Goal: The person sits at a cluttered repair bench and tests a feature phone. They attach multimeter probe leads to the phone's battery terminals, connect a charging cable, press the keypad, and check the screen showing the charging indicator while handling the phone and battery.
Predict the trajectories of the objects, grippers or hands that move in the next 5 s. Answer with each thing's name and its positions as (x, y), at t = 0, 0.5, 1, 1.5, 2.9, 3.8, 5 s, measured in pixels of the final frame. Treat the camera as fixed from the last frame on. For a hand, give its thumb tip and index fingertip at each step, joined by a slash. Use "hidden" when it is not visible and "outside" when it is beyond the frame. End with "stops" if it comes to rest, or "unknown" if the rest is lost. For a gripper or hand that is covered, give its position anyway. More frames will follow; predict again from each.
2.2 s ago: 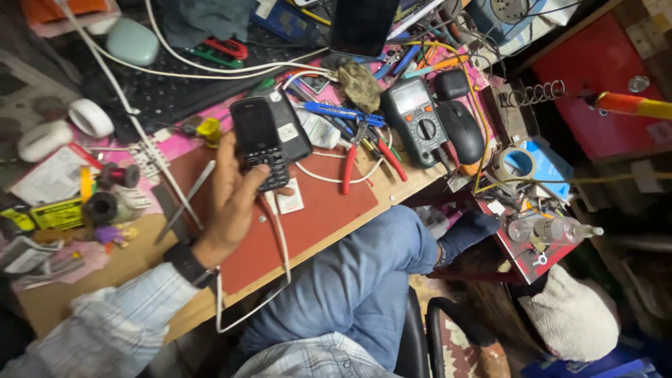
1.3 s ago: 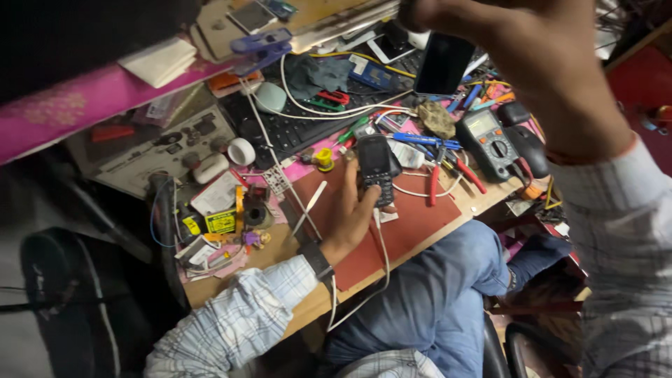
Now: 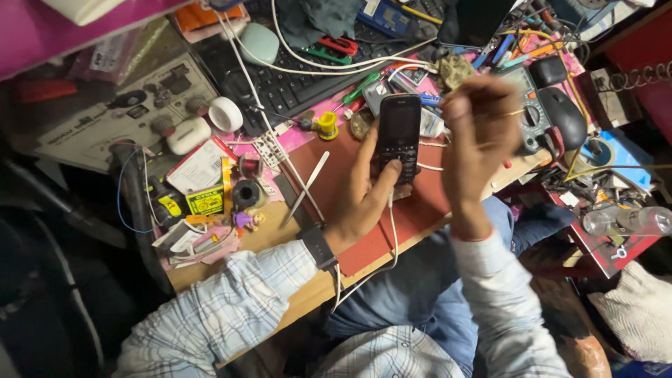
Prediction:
black feature phone: (398, 139) (394, 118) (396, 121) (403, 123) stops
white charging cable: (395, 262) (402, 251) (404, 247) (402, 245) (403, 245) (393, 245) (396, 255)
left hand: (396, 164)/(383, 118) (389, 145)/(375, 105) (392, 148)/(377, 107) (397, 149)/(388, 107) (398, 148)/(390, 108) (392, 154)/(377, 116) (396, 153)/(387, 112)
right hand: (460, 89)/(480, 76) (403, 141)/(413, 105) (408, 144)/(418, 109) (413, 151)/(424, 106) (412, 151)/(424, 106) (405, 145)/(424, 114) (408, 150)/(427, 114)

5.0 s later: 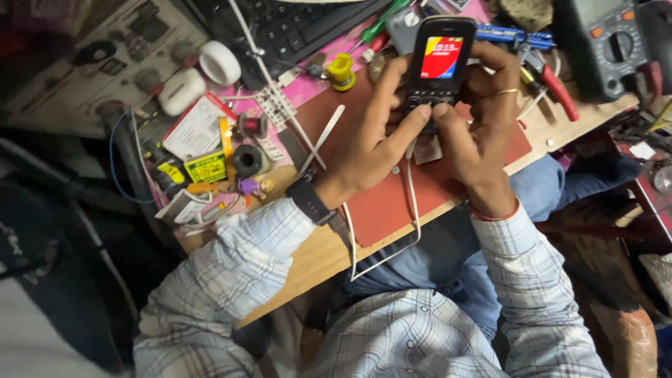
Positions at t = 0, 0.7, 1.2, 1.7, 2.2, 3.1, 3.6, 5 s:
black feature phone: (437, 71) (440, 73) (439, 74) (442, 75) (439, 75) (442, 77) (441, 78) (448, 82)
white charging cable: (418, 238) (425, 240) (425, 239) (429, 239) (428, 238) (435, 232) (437, 232) (443, 231)
left hand: (424, 111)/(415, 54) (426, 104)/(427, 58) (423, 109)/(423, 56) (427, 105)/(428, 59) (423, 109)/(422, 60) (430, 120)/(429, 59) stops
right hand: (441, 106)/(472, 56) (442, 106)/(471, 57) (442, 106)/(471, 55) (441, 104)/(474, 54) (450, 112)/(472, 51) (459, 114)/(473, 50) (461, 116)/(471, 50) (468, 109)/(478, 46)

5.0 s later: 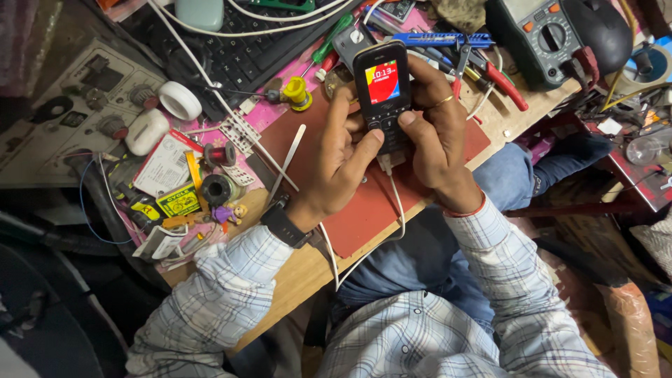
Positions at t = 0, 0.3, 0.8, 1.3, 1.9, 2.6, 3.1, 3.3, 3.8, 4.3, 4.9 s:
left hand: (377, 133)/(367, 78) (378, 133)/(367, 79) (378, 131)/(370, 79) (375, 127)/(370, 79) (373, 127)/(372, 83) (379, 129)/(378, 88) (379, 129)/(378, 89) (380, 129)/(379, 90) (380, 129)/(377, 88) (381, 129)/(377, 87) (381, 129)/(380, 93)
right hand: (407, 117)/(405, 59) (407, 119)/(404, 59) (410, 131)/(406, 65) (408, 129)/(405, 68) (383, 130)/(401, 68) (398, 131)/(405, 66) (399, 135)/(405, 71) (401, 136)/(404, 72) (401, 135)/(403, 70) (399, 130)/(406, 71) (406, 134)/(406, 68)

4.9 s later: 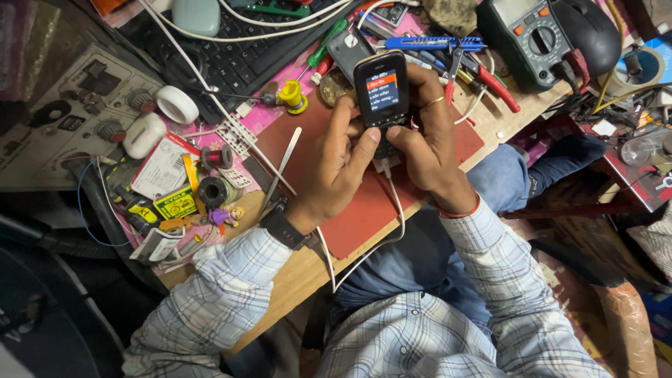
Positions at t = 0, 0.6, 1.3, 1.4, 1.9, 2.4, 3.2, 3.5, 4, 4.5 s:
black feature phone: (383, 102) (381, 102) (379, 102) (379, 101) (362, 96) (325, 119) (337, 128) (355, 117) (367, 144) (378, 150)
black phone back cover: (348, 51) (348, 51) (348, 51) (348, 51) (348, 51) (348, 51) (374, 139) (368, 153) (371, 146) (382, 153)
white charging cable: (402, 236) (400, 238) (397, 236) (397, 235) (395, 234) (387, 273) (393, 277) (397, 279) (383, 291) (378, 285)
left hand: (373, 131)/(372, 95) (372, 131)/(370, 89) (370, 130)/(370, 89) (370, 130)/(370, 88) (355, 116)/(359, 84) (292, 99)/(358, 90) (316, 122)/(356, 103) (361, 139)/(370, 116) (376, 147)/(379, 113) (386, 157)/(394, 123)
right hand: (398, 136)/(397, 71) (403, 135)/(397, 68) (401, 136)/(394, 69) (401, 136)/(394, 69) (416, 113)/(407, 67) (428, 131)/(437, 111) (423, 167)/(418, 166) (411, 175)/(411, 167) (369, 200)/(405, 161) (373, 209)/(416, 170)

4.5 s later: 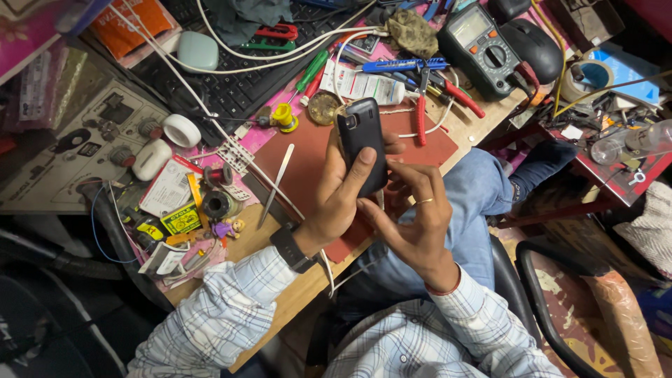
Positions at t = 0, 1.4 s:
white charging cable: (370, 266) (386, 248)
left hand: (366, 151)/(372, 124) (350, 140)/(386, 127)
right hand: (361, 201)/(393, 161) (393, 185)/(397, 165)

